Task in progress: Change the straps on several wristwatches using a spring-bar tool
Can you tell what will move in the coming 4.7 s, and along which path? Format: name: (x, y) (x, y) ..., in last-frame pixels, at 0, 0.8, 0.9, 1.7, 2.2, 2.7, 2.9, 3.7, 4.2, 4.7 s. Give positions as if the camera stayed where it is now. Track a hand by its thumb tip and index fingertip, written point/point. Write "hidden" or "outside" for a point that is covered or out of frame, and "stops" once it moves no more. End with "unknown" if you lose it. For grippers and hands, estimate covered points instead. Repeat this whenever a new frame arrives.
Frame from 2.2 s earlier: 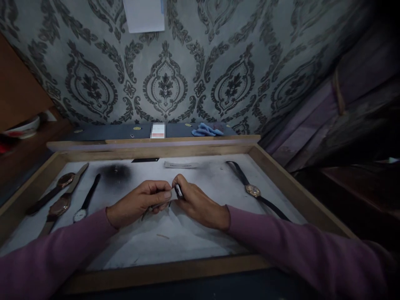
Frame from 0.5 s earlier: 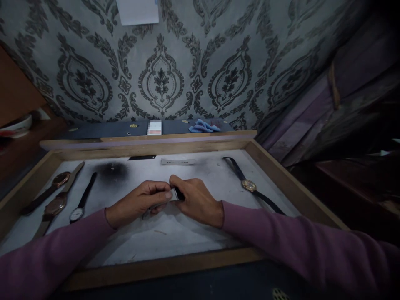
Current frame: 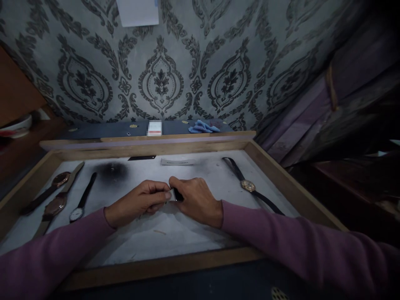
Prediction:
black square smartwatch case: (177, 194) (175, 195) (175, 195) (174, 188) (173, 182) (178, 187) (178, 189) (179, 193) stops
gray strap half with buckle: (162, 199) (165, 198) (166, 198) (152, 195) (149, 188) (154, 190) (155, 192) (157, 199) stops
left hand: (174, 195)/(168, 203) (175, 195)/(164, 203) (175, 195)/(165, 203) (165, 187)/(159, 195) (164, 181)/(159, 186) (165, 184)/(160, 189) (167, 187)/(164, 196) (171, 193)/(166, 206) stops
right hand: (171, 197)/(173, 192) (178, 196)/(172, 192) (177, 196)/(172, 192) (168, 198)/(165, 183) (171, 173)/(169, 182) (169, 170)/(173, 186) (169, 170)/(177, 189) (168, 171)/(177, 200) (169, 172)/(173, 203) (167, 173)/(176, 203)

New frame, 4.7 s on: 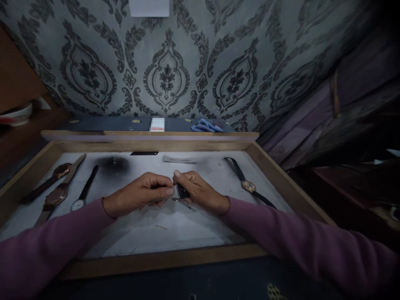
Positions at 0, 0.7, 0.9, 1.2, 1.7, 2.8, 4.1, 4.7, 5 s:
black square smartwatch case: (181, 192) (180, 193) (180, 191) (182, 187) (183, 180) (169, 175) (166, 185) (171, 173) (171, 170)
gray strap half with buckle: (161, 196) (162, 197) (162, 195) (164, 193) (166, 185) (159, 175) (165, 177) (167, 157) (170, 153)
left hand: (177, 190)/(170, 203) (176, 191)/(167, 203) (177, 190)/(169, 202) (176, 183)/(170, 198) (176, 196)/(170, 184) (174, 187)/(174, 173) (168, 195)/(171, 182) (136, 148)/(135, 140) (164, 174)/(161, 164)
right hand: (172, 169)/(179, 199) (169, 173)/(181, 199) (170, 170)/(180, 199) (173, 165)/(179, 192) (175, 159)/(178, 181) (168, 179)/(169, 183) (164, 186)/(164, 181) (172, 174)/(170, 166) (172, 172)/(172, 164)

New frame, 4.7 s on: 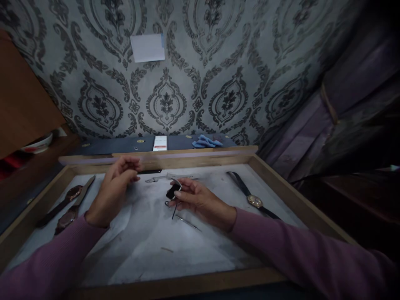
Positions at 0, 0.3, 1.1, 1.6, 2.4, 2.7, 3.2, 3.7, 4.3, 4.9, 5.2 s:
black square smartwatch case: (173, 192) (173, 189) (168, 193) (172, 212) (175, 204) (174, 197) (176, 193) (178, 191) (179, 191) (179, 188) (177, 192)
gray strap half with buckle: (169, 177) (172, 173) (164, 174) (176, 188) (180, 184) (187, 186) (187, 216) (186, 224) (185, 228) (163, 179) (162, 181)
left hand: (141, 171)/(140, 162) (167, 194)/(164, 183) (170, 201)/(169, 194) (171, 221)/(171, 213) (166, 201)/(175, 201) (163, 195)/(177, 191) (179, 208)/(181, 213) (175, 208)/(177, 217) (175, 210)/(179, 218) (174, 194)/(176, 188) (178, 203)/(177, 189)
right hand: (174, 194)/(172, 185) (174, 191)/(174, 183) (177, 201)/(169, 189) (170, 203)/(166, 211) (172, 199)/(167, 210) (171, 196)/(166, 197) (173, 192)/(171, 194) (178, 189)/(172, 189) (178, 188)/(174, 189) (177, 183)/(171, 186) (177, 184)/(165, 187)

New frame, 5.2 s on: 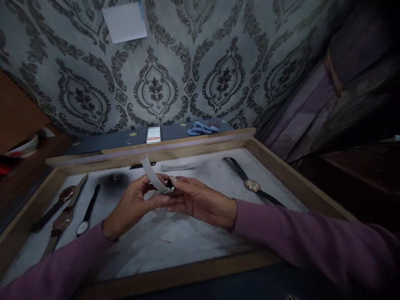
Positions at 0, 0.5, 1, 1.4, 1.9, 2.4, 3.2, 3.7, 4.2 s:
black square smartwatch case: (169, 185) (169, 188) (169, 190) (169, 192) (173, 189) (174, 189) (177, 192) (177, 188) (176, 187)
left hand: (170, 196)/(168, 182) (169, 197)/(170, 183) (168, 194)/(170, 183) (169, 193)/(171, 184) (169, 185)/(175, 180) (171, 184)/(176, 181) (175, 188)/(174, 186) (166, 178)/(169, 180) (165, 177)/(167, 177)
right hand: (169, 176)/(157, 181) (168, 176)/(156, 182) (168, 177)/(155, 181) (169, 178)/(156, 184) (171, 174)/(163, 187) (172, 173)/(163, 189) (175, 179)/(171, 188) (174, 174)/(170, 184) (174, 175)/(174, 188)

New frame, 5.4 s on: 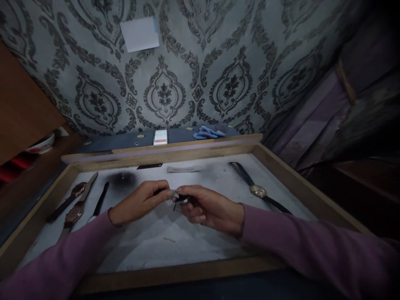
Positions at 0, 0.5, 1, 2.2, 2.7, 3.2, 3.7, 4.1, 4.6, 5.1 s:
black square smartwatch case: (181, 200) (173, 189) (180, 186) (179, 194) (178, 191) (181, 188) (178, 193) (181, 195) (184, 179) (187, 182)
gray strap half with buckle: (165, 195) (156, 175) (163, 190) (164, 197) (160, 198) (165, 191) (171, 196) (171, 199) (167, 191) (198, 186)
left hand: (175, 189)/(168, 201) (163, 176)/(157, 184) (170, 186)/(167, 193) (174, 194)/(168, 201) (171, 190)/(165, 199) (174, 193)/(176, 195) (172, 200)/(176, 196) (174, 200)/(177, 189) (166, 171)/(166, 167) (167, 176)/(169, 174)
right hand: (174, 191)/(177, 198) (177, 185)/(170, 185) (177, 176)/(180, 187) (176, 183)/(182, 195) (174, 181)/(179, 194) (176, 177)/(176, 187) (175, 180)/(173, 185) (174, 186)/(172, 184) (183, 172)/(179, 177) (184, 176)/(178, 182)

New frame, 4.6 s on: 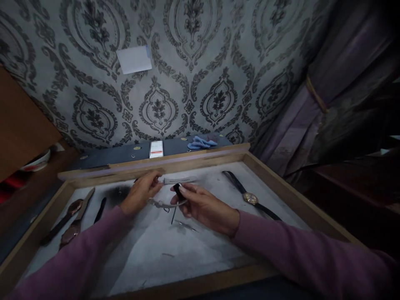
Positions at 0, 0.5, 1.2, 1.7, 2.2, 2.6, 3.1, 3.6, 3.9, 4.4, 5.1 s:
black square smartwatch case: (179, 193) (182, 195) (181, 200) (179, 205) (180, 203) (178, 204) (185, 193) (182, 196) (180, 201) (178, 205) (178, 208)
gray strap half with buckle: (163, 205) (192, 199) (195, 215) (195, 215) (196, 209) (193, 209) (201, 192) (196, 194) (190, 221) (191, 236) (192, 241)
gray strap half with holes: (179, 179) (177, 184) (158, 197) (151, 207) (162, 204) (167, 209) (163, 223) (154, 216) (144, 199) (146, 201) (153, 227)
left hand: (162, 184)/(163, 179) (163, 189)/(165, 186) (170, 194)/(173, 198) (165, 196)/(171, 189) (166, 205)/(171, 188) (171, 219)/(177, 201) (170, 200)/(178, 189) (169, 201)/(175, 201) (166, 193)/(165, 201) (166, 195)/(165, 203) (168, 206)/(171, 212)
right hand: (177, 187)/(174, 190) (179, 189)/(174, 195) (178, 188)/(173, 207) (173, 192)/(169, 214) (175, 190)/(170, 206) (174, 191)/(172, 206) (181, 183)/(175, 194) (179, 185)/(178, 201) (177, 185)/(173, 208) (174, 190)/(169, 212) (174, 193)/(178, 220)

